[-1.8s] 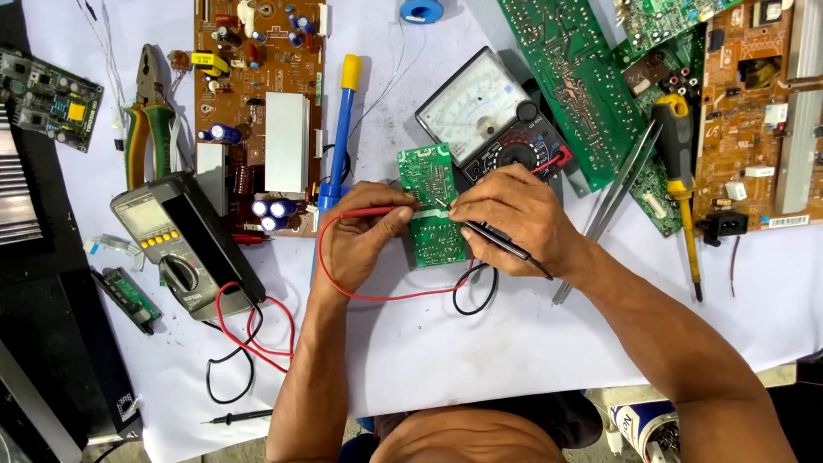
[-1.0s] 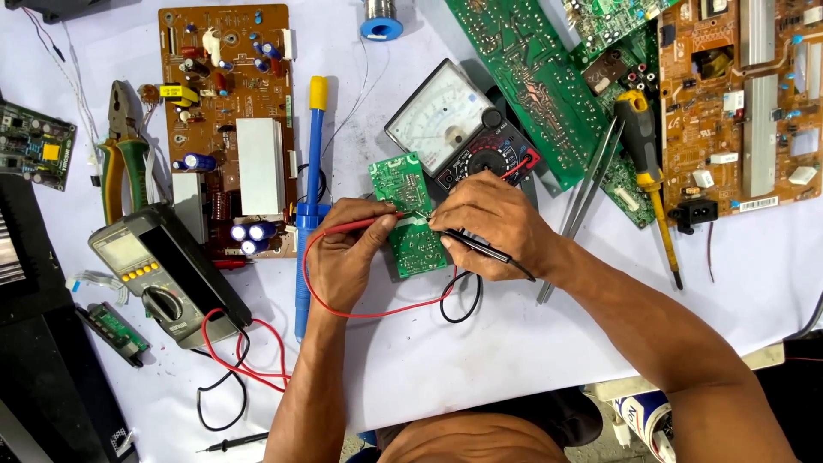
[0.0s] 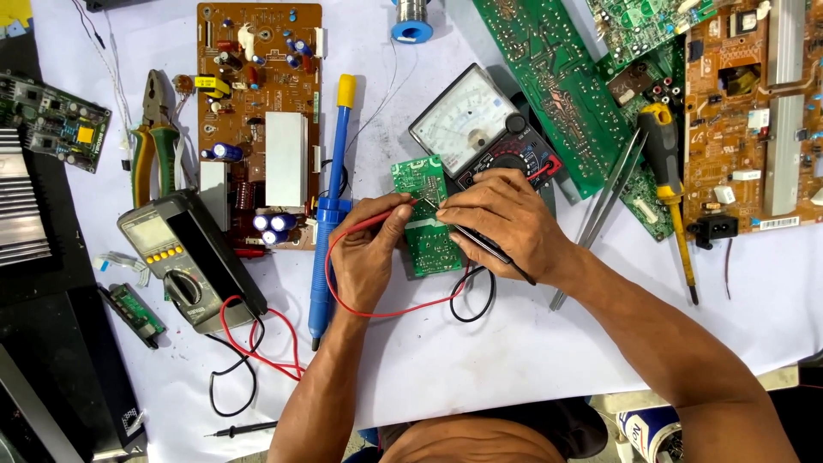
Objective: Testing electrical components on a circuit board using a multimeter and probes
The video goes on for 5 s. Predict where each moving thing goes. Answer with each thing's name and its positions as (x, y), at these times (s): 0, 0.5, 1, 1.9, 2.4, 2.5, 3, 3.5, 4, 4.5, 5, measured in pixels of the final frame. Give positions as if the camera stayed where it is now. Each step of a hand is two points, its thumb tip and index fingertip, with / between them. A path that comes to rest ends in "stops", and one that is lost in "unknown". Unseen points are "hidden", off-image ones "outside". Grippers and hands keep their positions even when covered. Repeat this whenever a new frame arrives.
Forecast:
left hand: (408, 207)/(406, 194) (409, 208)/(408, 197) (410, 210)/(409, 198) (409, 214)/(408, 204) (405, 212)/(409, 204) (411, 215)/(412, 206) (412, 216)/(415, 207) (413, 215)/(415, 209) (410, 214)/(412, 208) stops

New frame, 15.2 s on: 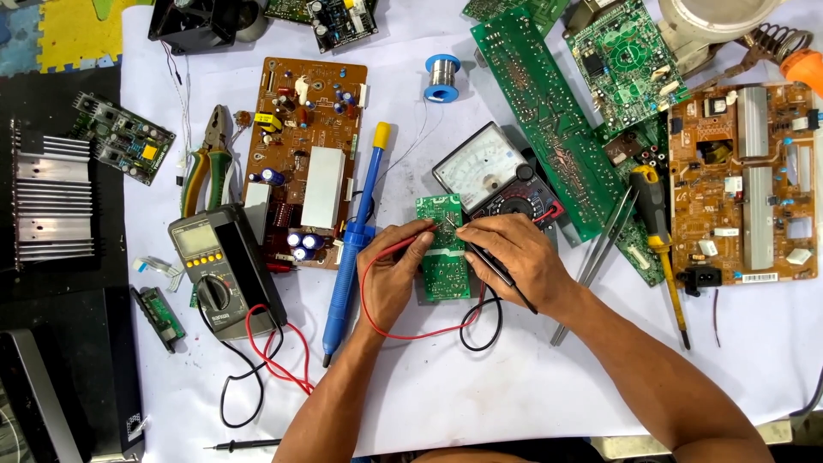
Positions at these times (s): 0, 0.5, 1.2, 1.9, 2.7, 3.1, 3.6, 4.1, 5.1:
red multimeter probe: (404, 243) (402, 245) (393, 242) (391, 242) (383, 237) (390, 242) stops
left hand: (430, 233)/(431, 218) (432, 234)/(433, 223) (421, 231)/(425, 227) (418, 231)/(420, 230) (410, 227)/(415, 228) (419, 230)/(418, 233) (426, 234)/(426, 229) (423, 231)/(423, 228) (420, 227)/(420, 222)
right hand: (466, 252)/(458, 235) (467, 258)/(460, 242) (469, 258)/(463, 245) (469, 258)/(461, 245) (464, 262)/(456, 252) (468, 261)/(460, 249) stops

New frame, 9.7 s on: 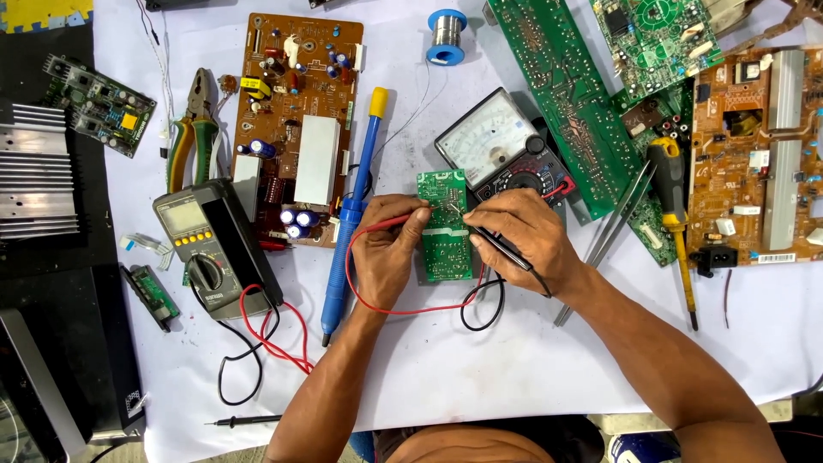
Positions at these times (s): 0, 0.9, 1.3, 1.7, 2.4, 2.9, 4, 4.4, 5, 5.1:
left hand: (425, 209)/(423, 204) (431, 216)/(433, 206) (437, 217)/(438, 203) (434, 216)/(435, 202) (427, 209)/(428, 195) (426, 209)/(426, 196) (435, 216)/(434, 201) stops
right hand: (471, 235)/(467, 222) (476, 245)/(473, 233) (477, 241)/(473, 228) (474, 241)/(469, 226) (475, 240)/(469, 223) (474, 236)/(468, 221) (475, 239)/(469, 224) (476, 239)/(469, 224) (481, 251)/(476, 235) (480, 248)/(475, 234)

